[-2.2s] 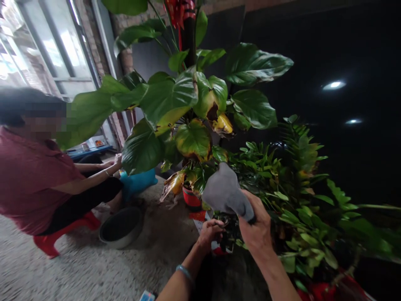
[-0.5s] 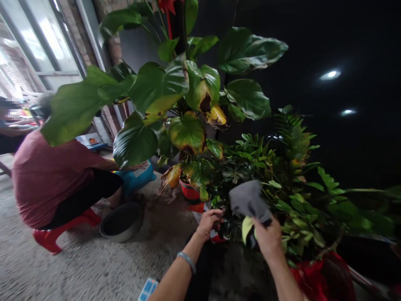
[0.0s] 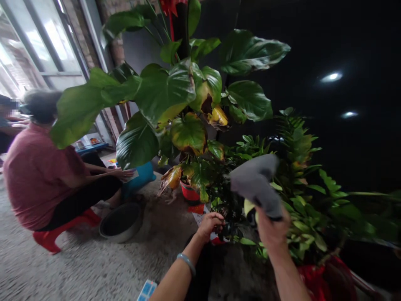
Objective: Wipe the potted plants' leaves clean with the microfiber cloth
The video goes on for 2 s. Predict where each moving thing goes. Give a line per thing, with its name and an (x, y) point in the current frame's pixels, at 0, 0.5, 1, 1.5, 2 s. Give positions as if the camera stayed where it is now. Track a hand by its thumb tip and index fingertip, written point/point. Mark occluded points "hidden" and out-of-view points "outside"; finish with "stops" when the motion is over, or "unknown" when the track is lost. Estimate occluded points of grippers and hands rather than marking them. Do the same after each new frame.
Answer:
grey and yellow microfiber cloth: (257, 186) (248, 185) (268, 197) (321, 213) (311, 218)
right hand: (259, 207)/(260, 199) (254, 205)/(254, 198) (269, 215)/(273, 213) (297, 222)/(313, 215) (296, 222)/(303, 224)

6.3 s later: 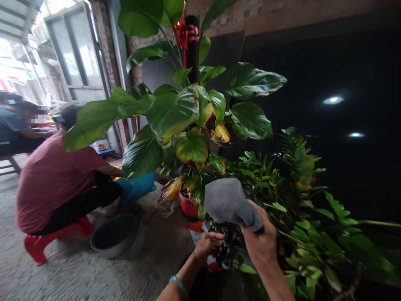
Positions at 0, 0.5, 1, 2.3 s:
grey and yellow microfiber cloth: (231, 203) (252, 214) (265, 220) (218, 243)
left hand: (223, 242)/(223, 239) (224, 240)/(221, 237) (222, 241)/(222, 234) (215, 232)/(212, 238)
right hand: (245, 222)/(240, 207) (261, 228)/(260, 216) (273, 235)/(272, 228) (232, 246)/(226, 237)

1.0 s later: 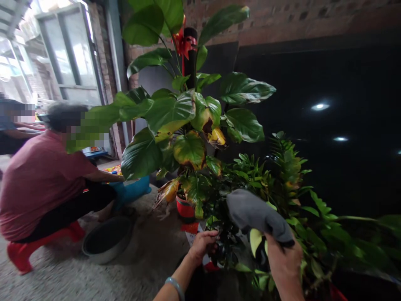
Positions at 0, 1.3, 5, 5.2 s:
grey and yellow microfiber cloth: (257, 217) (214, 241) (222, 247) (258, 197)
left hand: (218, 240)/(218, 234) (211, 231)/(208, 238) unknown
right hand: (264, 230)/(264, 225) (227, 243)/(222, 235) (233, 246)/(233, 239) (255, 211)/(258, 210)

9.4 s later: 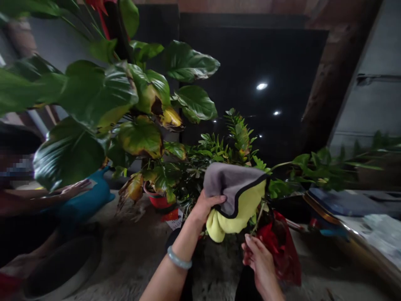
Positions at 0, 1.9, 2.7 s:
grey and yellow microfiber cloth: (234, 199) (208, 229) (210, 224)
left hand: (228, 201)/(224, 188) (207, 221)/(206, 215) (206, 220)/(209, 216)
right hand: (245, 235)/(246, 239) (235, 232)/(229, 239) outside

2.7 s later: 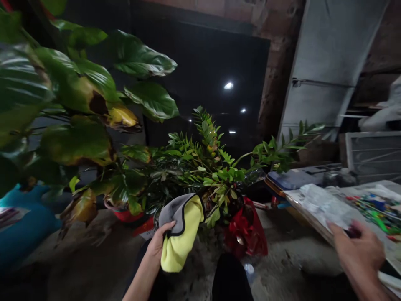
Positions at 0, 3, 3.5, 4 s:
grey and yellow microfiber cloth: (182, 227) (174, 239) (174, 239) (180, 239)
left hand: (177, 224)/(181, 219) (171, 234)/(174, 228) (171, 234)/(172, 228) (174, 231)/(175, 224)

